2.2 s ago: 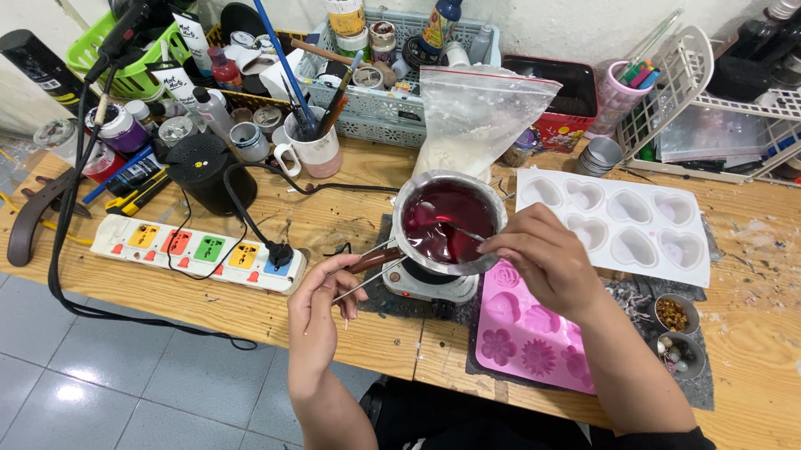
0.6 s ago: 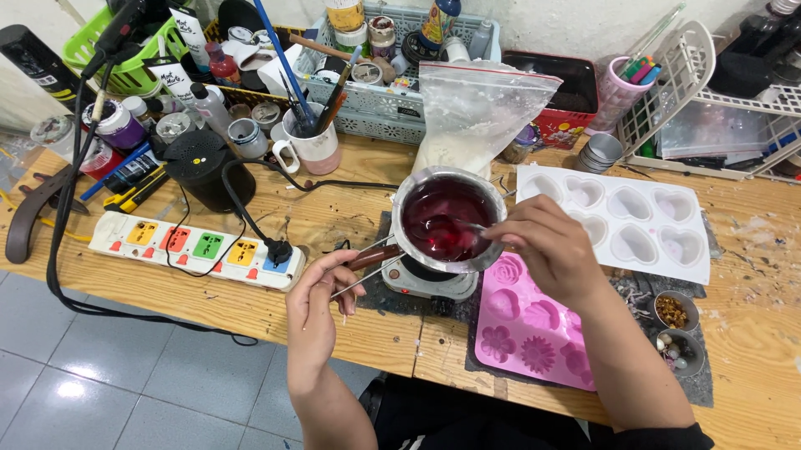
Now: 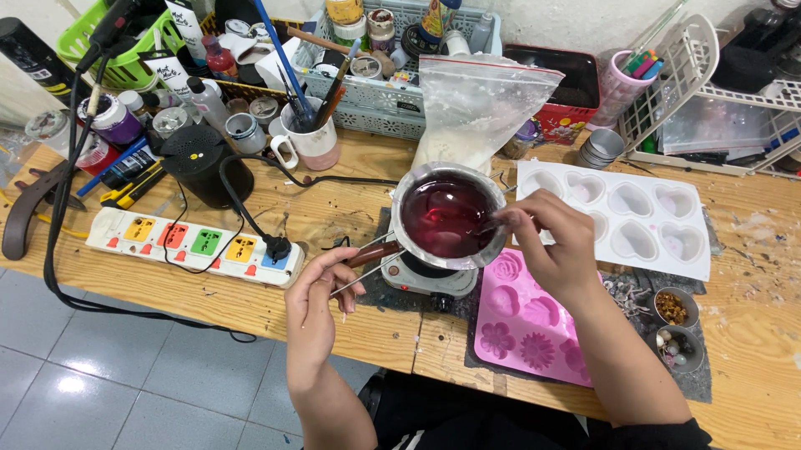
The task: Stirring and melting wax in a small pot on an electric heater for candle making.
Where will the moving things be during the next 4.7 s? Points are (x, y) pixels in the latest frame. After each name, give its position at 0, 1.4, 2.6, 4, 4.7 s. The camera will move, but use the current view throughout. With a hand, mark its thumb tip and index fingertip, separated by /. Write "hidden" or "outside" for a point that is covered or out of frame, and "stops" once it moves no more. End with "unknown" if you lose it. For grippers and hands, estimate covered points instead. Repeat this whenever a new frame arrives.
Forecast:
metal spoon: (491, 225) (499, 194) (496, 207) (484, 211) (494, 220)
right hand: (511, 211)/(501, 212) (548, 197)/(535, 199) (521, 209)/(516, 207) (536, 186)/(514, 192) (508, 238)/(512, 228)

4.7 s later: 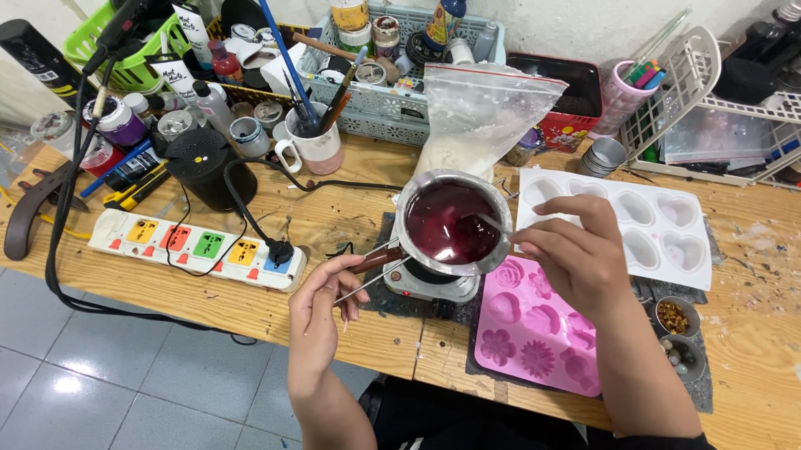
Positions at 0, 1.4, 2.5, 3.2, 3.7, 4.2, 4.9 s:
metal spoon: (498, 228) (488, 234) (498, 230) (503, 217) (492, 223) (498, 223) (494, 204)
right hand: (512, 246)/(517, 236) (508, 243)/(506, 238) (520, 235)/(522, 231) (531, 207)/(523, 211) (522, 212)/(501, 213) (518, 231)/(511, 227) (518, 228)/(509, 216)

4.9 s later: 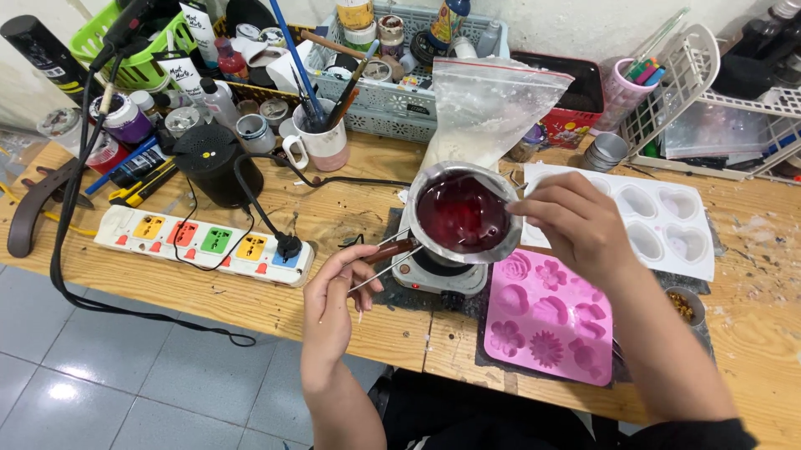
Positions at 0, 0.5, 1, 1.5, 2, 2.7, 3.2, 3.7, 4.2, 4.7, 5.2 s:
metal spoon: (501, 194) (499, 198) (505, 214) (472, 187) (487, 202) (509, 190) (501, 206) (509, 209) (507, 211) (485, 216) (499, 210)
left hand: (344, 266)/(373, 249) (349, 268)/(376, 251) (348, 269)/(377, 251) (350, 269)/(380, 253) (351, 273)/(380, 254) (350, 274)/(378, 256) (349, 272)/(375, 272) (348, 275)/(372, 276) stops
right hand: (524, 217)/(515, 205) (534, 224)/(517, 209) (523, 194)/(513, 205) (484, 197)/(482, 188) (508, 211)/(499, 204) (568, 173)/(547, 176) (546, 185)/(523, 190) (536, 210)/(527, 208) (564, 183)/(540, 191) (507, 235)/(501, 223) (516, 215)/(512, 213)

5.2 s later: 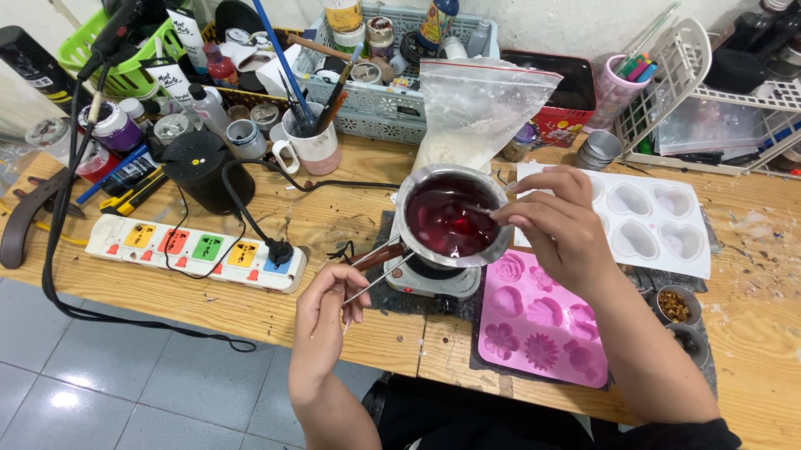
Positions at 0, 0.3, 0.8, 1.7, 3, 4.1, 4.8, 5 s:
metal spoon: (488, 212) (499, 209) (501, 208) (502, 224) (480, 217) (490, 216) (489, 223) (496, 230)
left hand: (338, 283)/(362, 283) (337, 283)/(361, 284) (335, 279)/(358, 282) (337, 280)/(358, 275) (340, 278)/(353, 262) (336, 276)/(348, 258) (338, 276)/(346, 258) (333, 280)/(341, 261)
right hand: (505, 217)/(502, 215) (520, 209)/(520, 208) (523, 210)/(522, 209) (527, 222)/(523, 221) (499, 237)/(500, 225) (507, 224)/(511, 220) (516, 214)/(508, 213) (517, 217)/(512, 210)

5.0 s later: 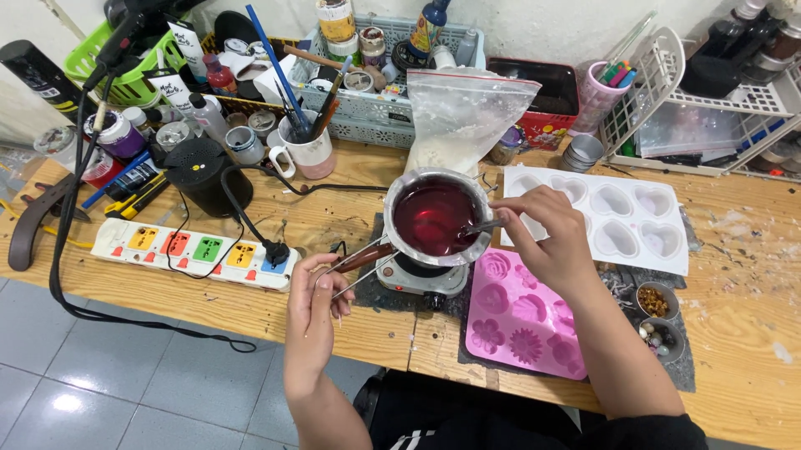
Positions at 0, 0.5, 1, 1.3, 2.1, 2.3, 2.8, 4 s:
left hand: (327, 276)/(335, 258) (328, 347)/(304, 332) (434, 325)/(429, 301) (427, 322)/(421, 299) (430, 325)/(427, 296) (426, 324)/(423, 298) (426, 324)/(424, 297) (327, 395)/(344, 366)
right hand: (502, 213)/(497, 206) (516, 308)/(519, 293) (439, 333)/(445, 302) (437, 341)/(437, 305) (441, 342)/(441, 311) (435, 341)/(430, 314) (439, 342)/(433, 315) outside

